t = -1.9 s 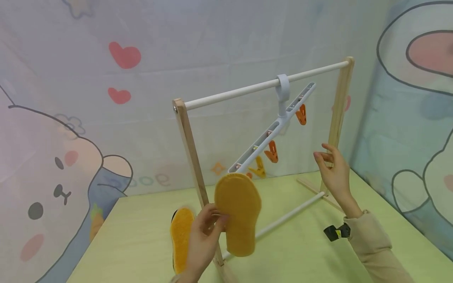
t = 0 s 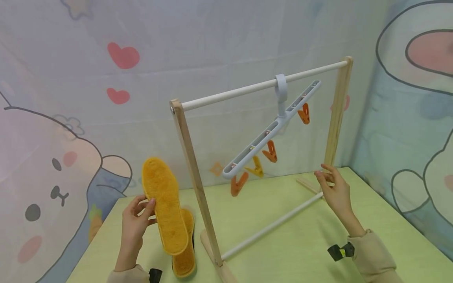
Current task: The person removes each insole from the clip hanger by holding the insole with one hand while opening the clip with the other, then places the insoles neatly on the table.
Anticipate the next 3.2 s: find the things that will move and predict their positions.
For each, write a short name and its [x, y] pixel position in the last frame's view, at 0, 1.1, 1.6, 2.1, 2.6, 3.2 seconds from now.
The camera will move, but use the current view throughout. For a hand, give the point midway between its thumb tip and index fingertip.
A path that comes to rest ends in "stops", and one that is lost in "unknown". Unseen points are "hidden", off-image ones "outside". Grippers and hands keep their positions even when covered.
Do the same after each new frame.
yellow fleece insole: [166, 206] [179, 234] [181, 239] [182, 242] stops
left hand: [158, 195] [170, 218] [174, 223] [174, 226] [172, 225] [174, 207]
right hand: [312, 168] [311, 172] [310, 175] [310, 177] [311, 178] [306, 181]

